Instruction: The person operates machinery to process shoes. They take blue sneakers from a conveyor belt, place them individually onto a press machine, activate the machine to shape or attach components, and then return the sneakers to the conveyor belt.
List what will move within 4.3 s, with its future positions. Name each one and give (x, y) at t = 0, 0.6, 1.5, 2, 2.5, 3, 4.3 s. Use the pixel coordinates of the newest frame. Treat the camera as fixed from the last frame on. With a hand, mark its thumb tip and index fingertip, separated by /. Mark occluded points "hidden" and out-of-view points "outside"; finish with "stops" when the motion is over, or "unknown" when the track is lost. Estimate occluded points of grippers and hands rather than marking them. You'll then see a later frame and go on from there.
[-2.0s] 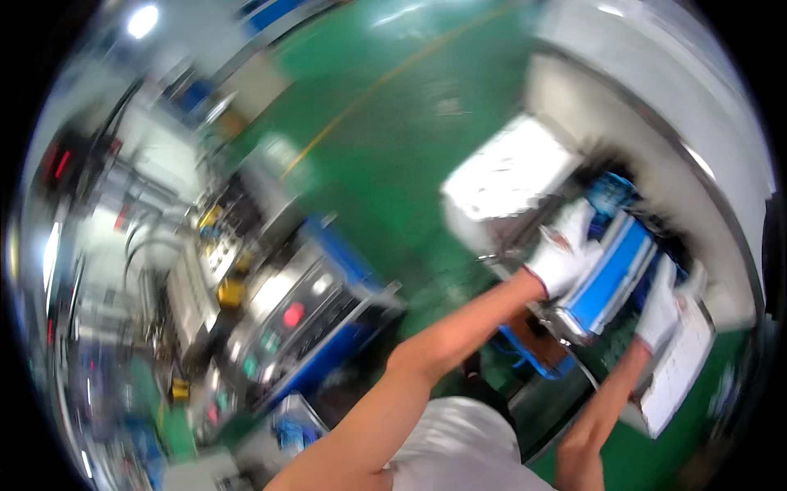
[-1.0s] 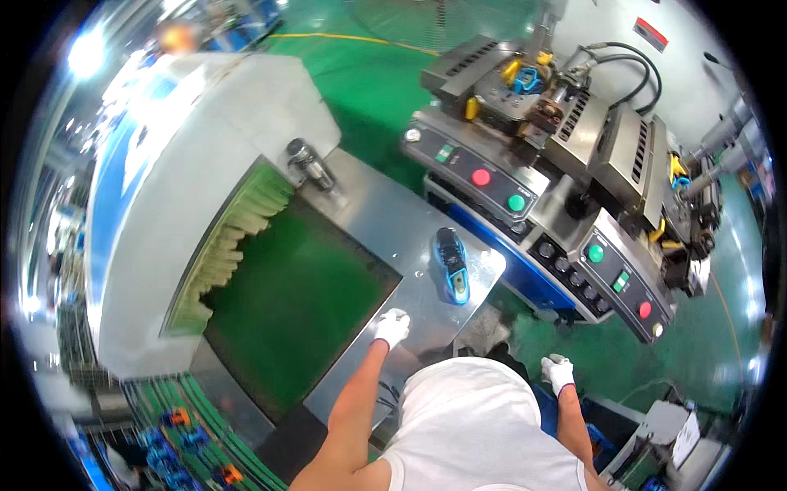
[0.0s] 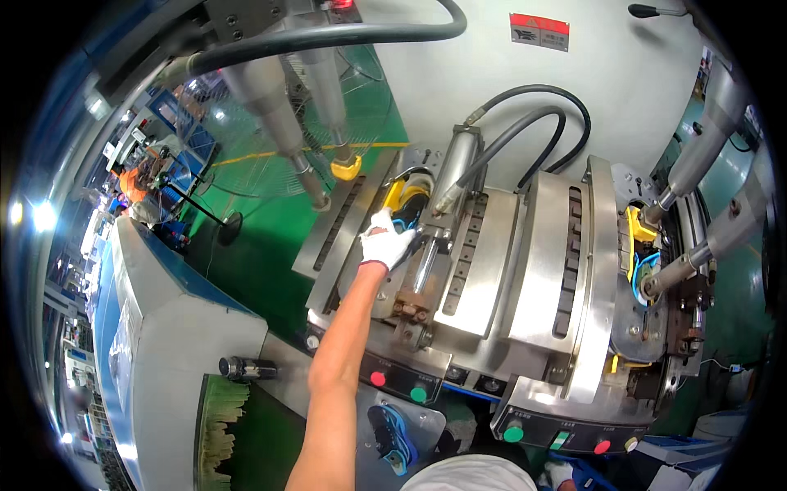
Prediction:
blue and black sneaker: (393, 438) (393, 438) (380, 463) outside hidden hidden hidden
blue and black sneaker: (409, 210) (327, 346) (431, 490) outside hidden hidden hidden
left hand: (404, 235)/(382, 216) (340, 358)/(309, 340) (380, 484)/(361, 468) outside unknown
right hand: (542, 466)/(543, 463) (518, 437)/(525, 429) (442, 487)/(448, 474) outside unknown

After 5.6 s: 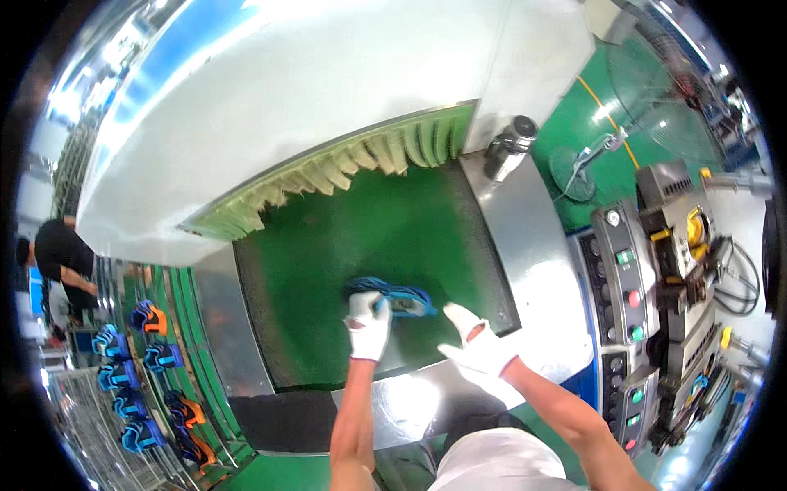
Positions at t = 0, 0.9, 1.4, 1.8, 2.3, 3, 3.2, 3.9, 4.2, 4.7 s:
blue and black sneaker: (698, 388) (698, 388) (694, 373) (688, 400) (533, 375) (592, 395) stops
blue and black sneaker: (391, 298) (653, 479) (645, 475) (709, 416) (695, 374) (715, 384) stops
left hand: (386, 305)/(380, 299) (693, 401)/(699, 386) (696, 372)/(699, 355) (677, 399)/(689, 373) (519, 379)/(502, 359) (575, 400)/(578, 360) (612, 375)/(628, 343) (678, 394)/(682, 329) (685, 377)/(701, 332) (707, 392)/(722, 368)
right hand: (444, 348)/(450, 309) (627, 483)/(630, 475) (615, 485)/(626, 481) (700, 408)/(693, 410) (694, 354)/(692, 359) (627, 398)/(644, 381) (607, 410)/(604, 402) (557, 488)/(557, 487) (631, 420)/(625, 414) (609, 448)/(603, 438)

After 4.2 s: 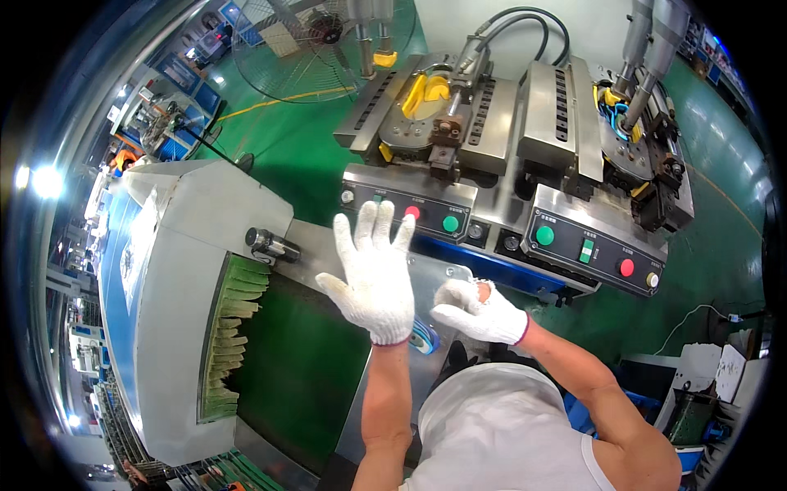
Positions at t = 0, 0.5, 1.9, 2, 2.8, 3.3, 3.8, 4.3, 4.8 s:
left hand: (310, 278)/(345, 209) (339, 253)/(395, 181) (434, 250)/(450, 174) (440, 251)/(454, 174) (506, 373)/(547, 316) (527, 373)/(560, 308) (492, 343)/(495, 262) (505, 382)/(542, 322) (411, 284)/(436, 218)
right hand: (434, 312)/(443, 309) (423, 358)/(422, 352) (459, 330)/(464, 331) (459, 331)/(463, 331) (497, 337)/(470, 307) (495, 356)/(475, 299) (514, 324)/(513, 262) (498, 366)/(459, 311) (506, 320)/(502, 269)

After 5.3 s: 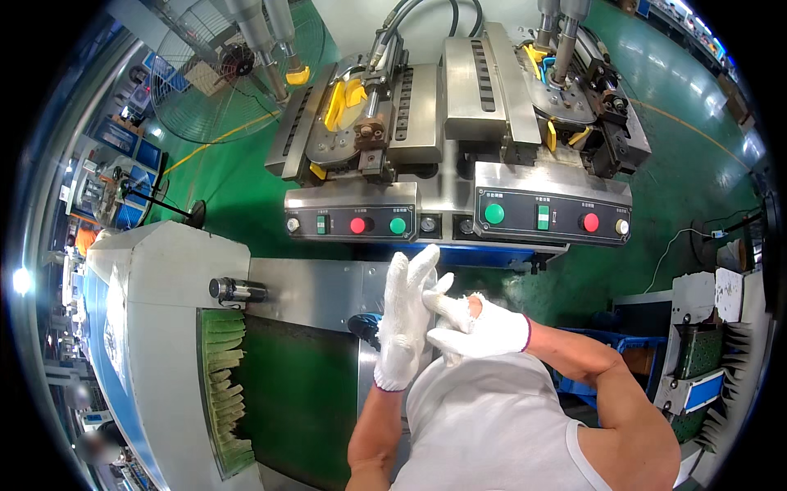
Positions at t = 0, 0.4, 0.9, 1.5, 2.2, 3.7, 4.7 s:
blue and black sneaker: (368, 329) (368, 329) (368, 329) (368, 329) (368, 329) (368, 329) (386, 326)
left hand: (405, 338)/(397, 249) (479, 339)/(442, 251) (431, 304)/(416, 275) (464, 290)/(454, 273) (466, 289)/(466, 286) (481, 291)/(483, 294) (313, 375)/(306, 375)
right hand: (437, 340)/(418, 303) (445, 331)/(422, 294) (522, 217)/(461, 207) (454, 295)/(422, 238) (490, 207)/(438, 202) (408, 273)/(396, 257) (400, 329)/(398, 311)

